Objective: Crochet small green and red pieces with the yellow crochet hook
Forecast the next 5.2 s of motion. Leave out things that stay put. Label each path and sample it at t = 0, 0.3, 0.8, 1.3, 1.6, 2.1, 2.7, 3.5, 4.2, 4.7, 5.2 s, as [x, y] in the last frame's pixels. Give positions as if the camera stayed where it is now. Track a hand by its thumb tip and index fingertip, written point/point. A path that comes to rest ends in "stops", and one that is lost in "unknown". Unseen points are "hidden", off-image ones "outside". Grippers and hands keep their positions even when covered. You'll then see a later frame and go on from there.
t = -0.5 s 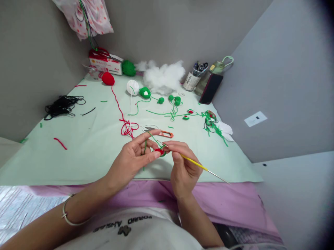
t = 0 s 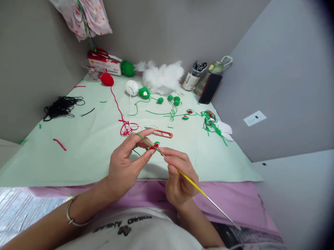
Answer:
yellow crochet hook: [193, 184] [194, 186] [193, 188] [177, 197] [176, 190] [195, 178] [190, 188] [198, 173] [194, 185] [195, 157] [189, 150]
small red and green crochet piece with green yarn: [154, 146] [155, 146] [155, 146] [155, 147] [158, 152] [155, 148] [152, 148] [156, 148] [156, 149] [155, 151] [156, 152]
left hand: [153, 149]/[152, 130] [152, 151]/[153, 132] [152, 152]/[153, 135] [156, 150]/[155, 136] [161, 151]/[163, 134] [157, 148]/[157, 128] [155, 149]/[156, 129] [159, 148]/[159, 129] [158, 148]/[159, 129] [157, 152]/[160, 132] [158, 153]/[163, 135]
right hand: [170, 166]/[163, 159] [170, 168]/[163, 160] [170, 168]/[162, 161] [161, 164]/[152, 159] [161, 161]/[153, 158] [169, 163]/[164, 156] [166, 167]/[159, 161] [174, 160]/[166, 157] [168, 166]/[162, 159] [176, 151]/[170, 152] [179, 147]/[173, 151]

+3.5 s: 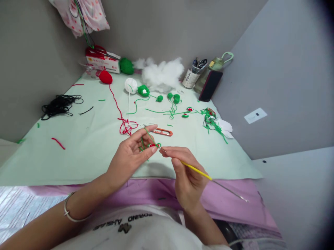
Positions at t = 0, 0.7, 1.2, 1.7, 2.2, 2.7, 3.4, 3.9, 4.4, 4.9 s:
yellow crochet hook: [198, 171] [194, 183] [195, 154] [189, 148] [198, 155] [193, 160] [193, 150] [197, 154] stops
small red and green crochet piece with green yarn: [156, 146] [155, 147] [154, 149] [155, 150] [160, 152] [159, 152] [157, 149] stops
left hand: [158, 146]/[158, 127] [157, 146]/[158, 126] [157, 151]/[159, 129] [157, 151]/[162, 132] [161, 152]/[164, 138] [161, 150]/[163, 137] [159, 148]/[160, 136] [159, 147]/[160, 134] [160, 147]/[161, 135] [161, 147]/[162, 136]
right hand: [173, 158]/[165, 155] [168, 164]/[161, 157] [176, 149]/[170, 150] [179, 145]/[173, 148] [179, 149]/[172, 149] [171, 150]/[167, 149] [178, 146]/[170, 148] [178, 147]/[170, 148] [179, 148]/[172, 149] [176, 150]/[170, 151]

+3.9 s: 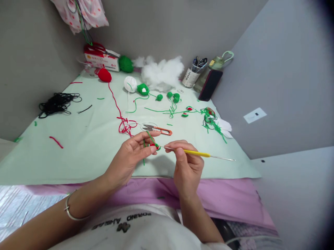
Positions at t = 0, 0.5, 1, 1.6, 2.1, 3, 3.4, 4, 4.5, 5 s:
yellow crochet hook: [196, 153] [197, 154] [196, 156] [188, 149] [192, 150] [198, 155] [201, 158] [200, 158] [198, 158] [197, 162]
left hand: [159, 146]/[160, 133] [160, 147]/[160, 134] [161, 147]/[162, 135] [161, 151]/[162, 139] [162, 150]/[163, 137] [160, 149]/[162, 142] [160, 148]/[160, 144] [160, 148]/[157, 128] [161, 148]/[160, 144] [161, 148]/[160, 145]

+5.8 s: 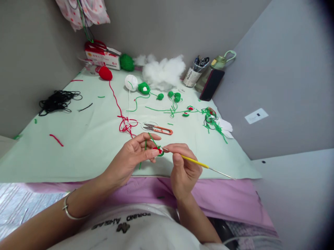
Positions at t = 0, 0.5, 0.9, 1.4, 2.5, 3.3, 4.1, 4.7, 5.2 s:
yellow crochet hook: [195, 162] [192, 160] [193, 156] [195, 156] [177, 144] [169, 139] [185, 147] [186, 148] [187, 155]
small red and green crochet piece with green yarn: [160, 151] [160, 152] [162, 154] [161, 151] [149, 152] [148, 156] [147, 152] [149, 151] [149, 149]
left hand: [162, 149]/[161, 139] [162, 150]/[162, 141] [162, 156]/[160, 128] [164, 150]/[161, 142] [149, 148]/[144, 120] [149, 151]/[144, 121] [147, 146]/[146, 123] [149, 143]/[149, 125] [149, 144]/[148, 125]
right hand: [175, 152]/[167, 151] [172, 149]/[166, 148] [174, 147]/[166, 147] [176, 146]/[169, 146] [158, 136]/[153, 135] [152, 135]/[146, 138] [170, 143]/[159, 145] [171, 144]/[160, 146] [168, 148]/[156, 150]

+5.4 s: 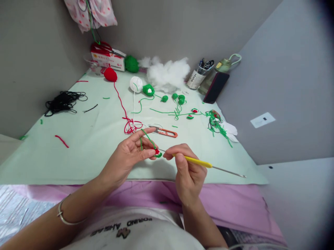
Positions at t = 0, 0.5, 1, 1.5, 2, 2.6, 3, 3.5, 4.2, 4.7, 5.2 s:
yellow crochet hook: [198, 162] [197, 165] [197, 166] [196, 168] [195, 169] [195, 169] [195, 170] [195, 170] [195, 170] [176, 152] [176, 149]
right hand: [177, 153]/[165, 155] [174, 156]/[164, 157] [175, 156]/[164, 157] [173, 158]/[163, 159] [173, 159]/[164, 159] [172, 159]/[163, 158] [173, 159]/[163, 159] [172, 159]/[162, 159] [173, 155]/[166, 149] [156, 146]/[159, 145] [158, 143]/[161, 141]

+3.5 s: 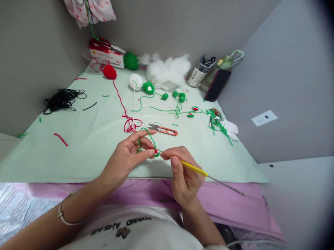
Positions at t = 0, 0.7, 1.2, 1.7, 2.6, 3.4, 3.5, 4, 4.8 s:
yellow crochet hook: [195, 169] [195, 169] [176, 151] [176, 148] [171, 155] [196, 170] [194, 171] [193, 173] [183, 175]
right hand: [172, 158]/[162, 158] [173, 154]/[165, 148] [156, 145]/[159, 144] [157, 142]/[161, 140] [160, 142]/[159, 142] [173, 156]/[162, 158] [171, 156]/[161, 157] [169, 157]/[161, 156] [162, 157]/[153, 157]

